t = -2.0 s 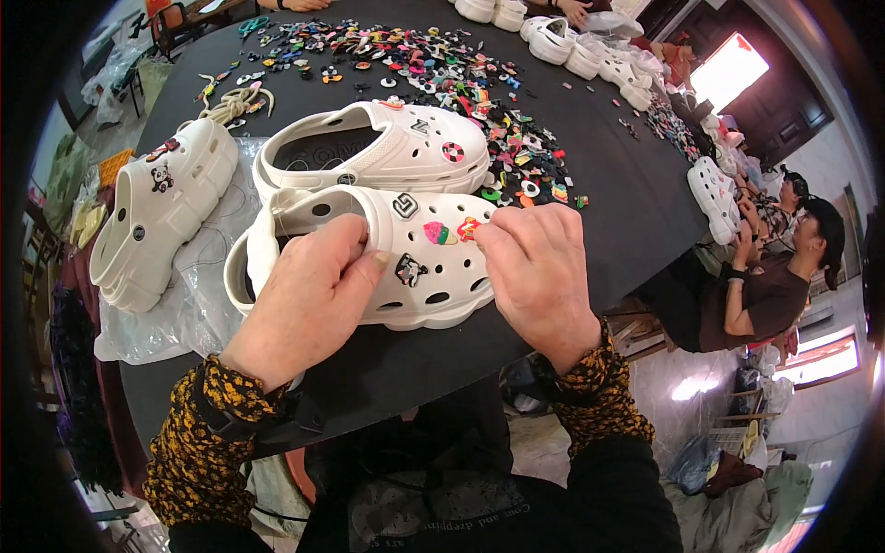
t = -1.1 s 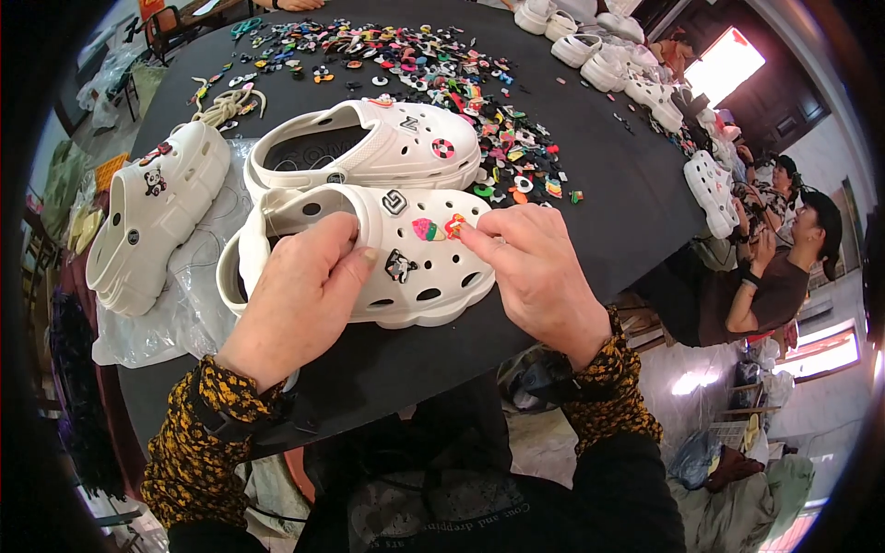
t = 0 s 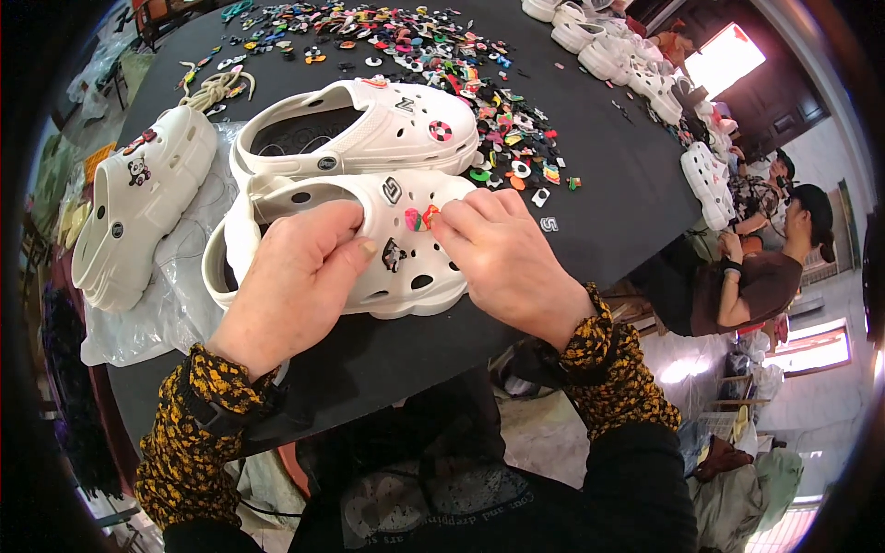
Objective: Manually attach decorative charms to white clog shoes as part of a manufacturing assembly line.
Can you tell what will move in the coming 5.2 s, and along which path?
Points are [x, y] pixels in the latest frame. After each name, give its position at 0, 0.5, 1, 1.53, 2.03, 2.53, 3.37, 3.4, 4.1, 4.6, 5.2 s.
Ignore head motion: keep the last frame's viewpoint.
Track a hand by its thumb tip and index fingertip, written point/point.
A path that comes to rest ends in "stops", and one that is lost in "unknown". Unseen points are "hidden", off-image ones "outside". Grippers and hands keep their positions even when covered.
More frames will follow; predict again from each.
red and yellow charm: [431, 217] [440, 211] [453, 213] stops
left hand: [367, 246]/[360, 242] [358, 237]/[352, 235] [351, 238]/[352, 234] [353, 247]/[357, 236] [348, 256]/[350, 232] [354, 258]/[350, 241] [350, 256]/[349, 228] stops
right hand: [465, 253]/[441, 229] [473, 239]/[455, 222] [569, 212]/[551, 198] [604, 67]/[589, 43] [437, 141]/[440, 121] [438, 141]/[435, 128] [503, 125]/[496, 119] [502, 126]/[496, 120] [496, 116]/[493, 113] [504, 115]/[500, 110] [504, 115]/[498, 110]

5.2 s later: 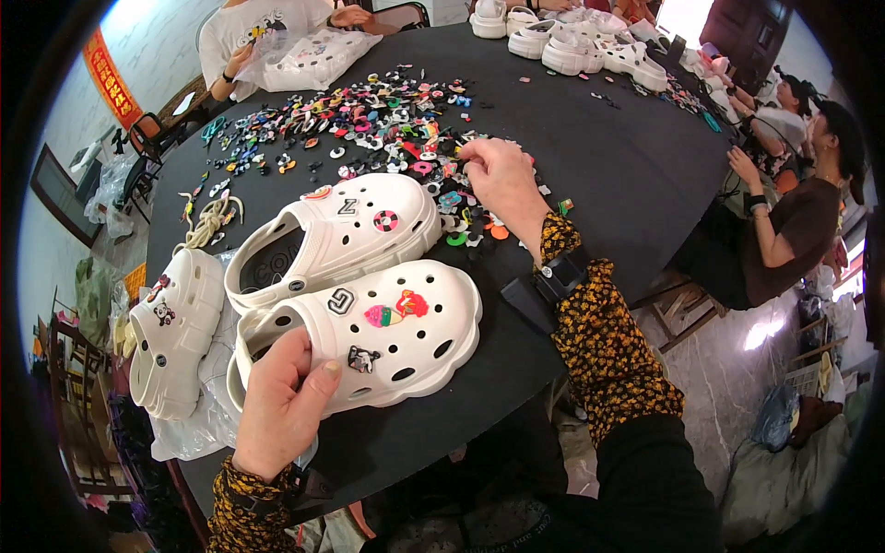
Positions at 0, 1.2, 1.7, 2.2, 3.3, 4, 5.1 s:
white clog with N and lifebuoy charms: [336, 234] [336, 234] [336, 234] [336, 234] [343, 229] [348, 225] [347, 219]
small multicolored charm: hidden [448, 149] [442, 157] [420, 166] [373, 207] [366, 221] [358, 227]
left hand: [333, 365]/[332, 336] [334, 364]/[334, 337] [333, 365]/[332, 342] [255, 341]/[255, 318] [325, 238]/[322, 257] [326, 222]/[316, 250] [328, 242]/[336, 254]
right hand: [470, 163]/[463, 160] [457, 158]/[449, 149] [453, 162]/[444, 154] [435, 173]/[427, 163] [391, 195]/[384, 193] [376, 225]/[378, 214] [385, 246]/[367, 238]

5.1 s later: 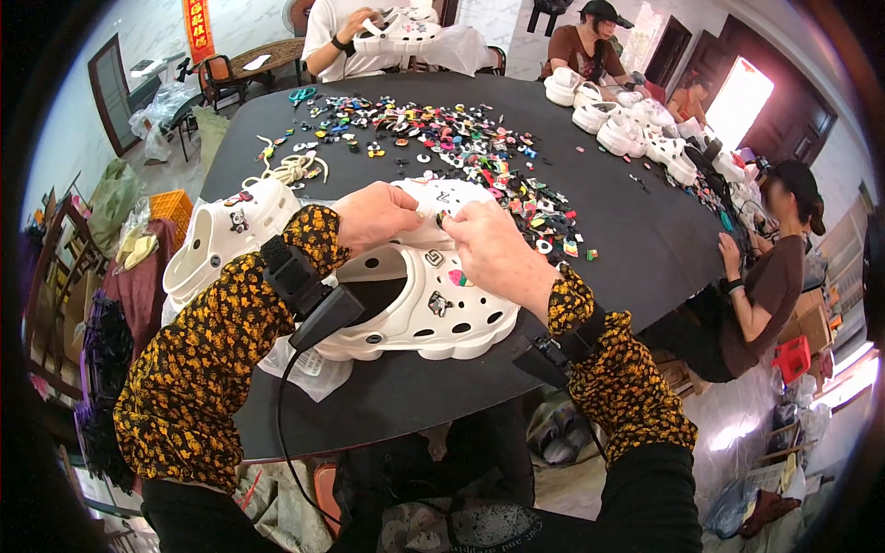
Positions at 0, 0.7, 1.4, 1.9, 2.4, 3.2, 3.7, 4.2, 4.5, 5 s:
white clog with G and strawberry charms: [418, 301] [418, 301] [418, 301] [403, 303] [437, 295] [601, 180] [612, 185] stops
white clog with N and lifebuoy charms: [429, 212] [423, 212] [417, 216] [394, 206] [442, 171] [663, 189] [651, 188] hidden hidden hidden
left hand: [419, 220]/[420, 232] [418, 220]/[420, 230] [355, 190]/[368, 200] [275, 264]/[293, 255] [244, 311]/[263, 299] [331, 348]/[343, 338] [403, 393]/[402, 384] [457, 399]/[457, 362] [476, 405]/[498, 356] [466, 403]/[492, 357]
right hand: [460, 239]/[447, 228] [449, 244]/[438, 239] [462, 188]/[441, 178] [397, 264]/[399, 238] [450, 213]/[451, 209] [642, 193]/[640, 181] [654, 352]/[654, 344] [545, 458]/[543, 461] [519, 468]/[520, 469] [556, 454]/[556, 456]

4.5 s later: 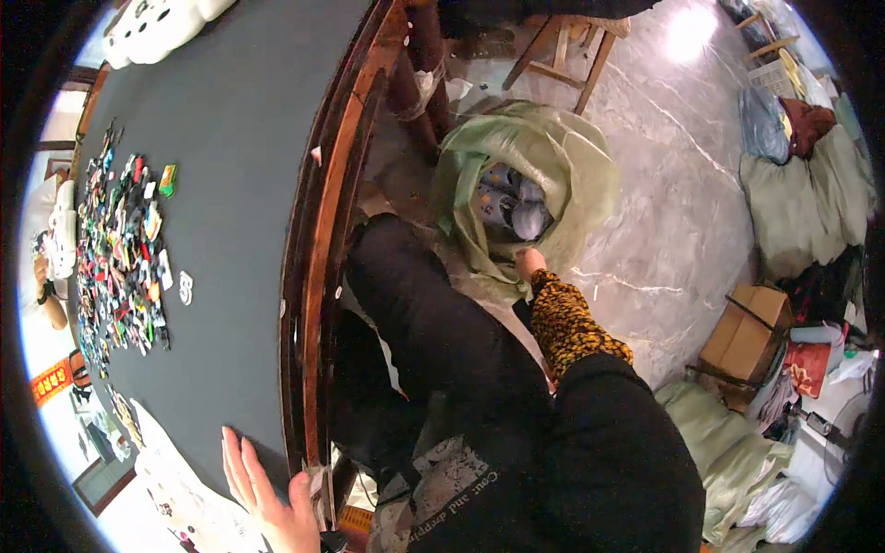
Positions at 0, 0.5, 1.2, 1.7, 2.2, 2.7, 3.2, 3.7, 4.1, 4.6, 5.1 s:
white clog with pink heart charm: hidden hidden hidden hidden hidden [513, 217] [520, 230] [522, 233] [513, 237] [537, 253] [547, 230]
white clog with yellow charm: hidden hidden hidden hidden hidden hidden [457, 263] [460, 256] [460, 253] [484, 246] [461, 259]
clear plastic bag: [530, 220] [530, 220] [511, 225] [514, 220] [528, 206] [516, 220] [515, 254] [525, 255] [517, 257] [539, 264] [547, 274]
green woven sack: [526, 196] [519, 200] [507, 202] [509, 198] [524, 192] stops
left hand: [296, 474]/[246, 438] [291, 480]/[245, 444] [280, 490]/[243, 448] [278, 490]/[244, 454] [281, 480]/[242, 447] [285, 472]/[245, 439] stops
right hand: [517, 263]/[520, 260] [538, 211]/[542, 210] [523, 210]/[538, 212] [536, 204]/[536, 198] [546, 208]/[536, 208] [583, 214]/[576, 216] [574, 212]/[569, 217] [570, 204]/[566, 206] [526, 241]/[548, 225] [536, 273]/[542, 267] [573, 257]/[575, 262]

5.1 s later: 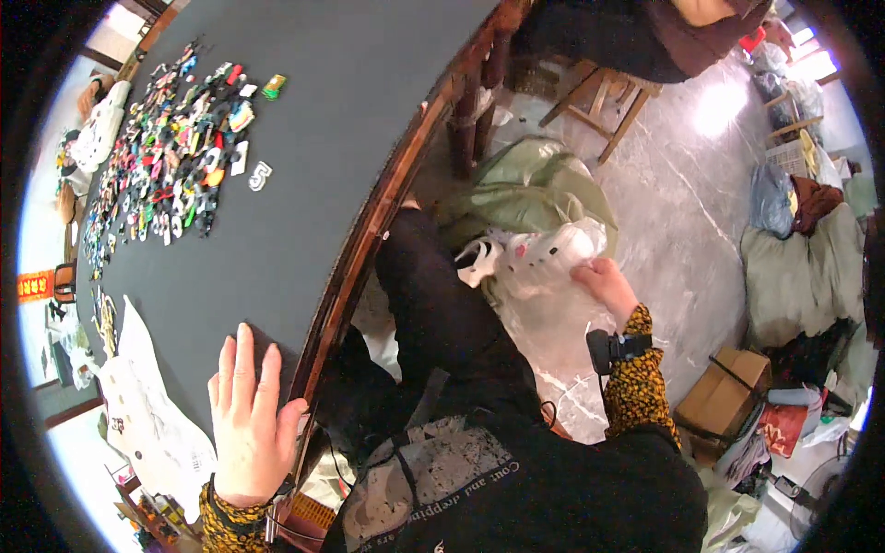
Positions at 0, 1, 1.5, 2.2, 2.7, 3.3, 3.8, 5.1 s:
white clog with pink heart charm: [556, 253] hidden hidden hidden hidden [167, 262] [184, 280] [184, 280]
white clog with yellow charm: [478, 260] hidden [92, 476] [105, 263] [105, 335] [131, 335] [143, 322] [141, 335]
clear plastic bag: [553, 283] hidden hidden hidden [283, 62] [330, 111] outside [58, 296]
left hand: [283, 405]/[263, 350] [371, 387]/[284, 225] unknown

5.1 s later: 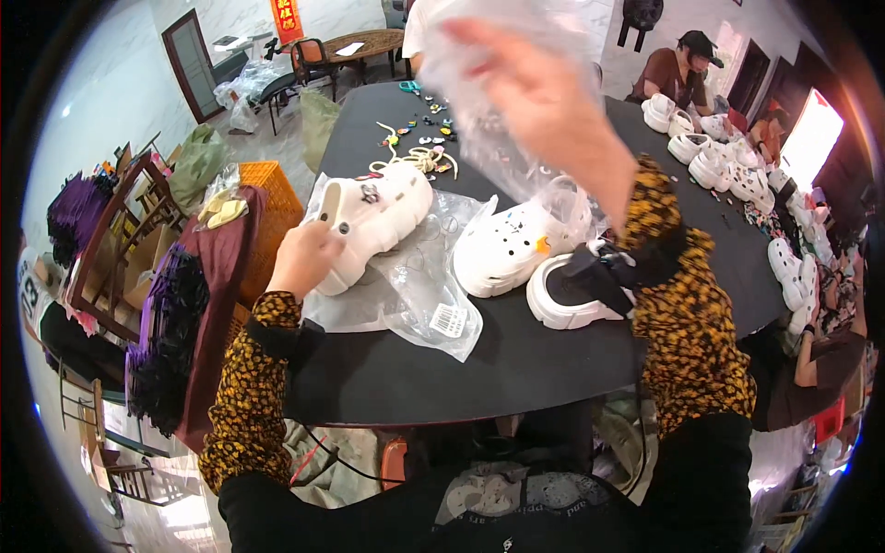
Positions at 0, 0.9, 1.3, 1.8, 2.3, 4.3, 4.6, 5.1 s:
white clog with panda charm: [368, 218] [324, 203] [374, 216] [390, 203] [370, 212] stops
white clog with pink heart charm: [588, 288] [588, 288] [588, 288] [601, 291] [611, 298] [606, 284] [597, 279] [563, 258]
white clog with yellow charm: [519, 241] [519, 241] [519, 241] [519, 241] [526, 240] [530, 308] [537, 318] [508, 323]
clear plastic bag: [512, 118] [434, 222] [463, 178] stops
left hand: [341, 243]/[325, 245] [287, 236]/[284, 237] [338, 249]/[327, 244] [355, 210]/[350, 186] [532, 239]/[544, 214] [579, 267]/[574, 247] [581, 282]/[573, 279] [527, 274]/[531, 258]
right hand: [492, 85]/[459, 25] [350, 344]/[326, 312] [452, 372]/[442, 344] [647, 279]/[640, 259] [655, 313]/[662, 294] [653, 313]/[645, 298] [649, 317]/[649, 290] [679, 266]/[673, 259]

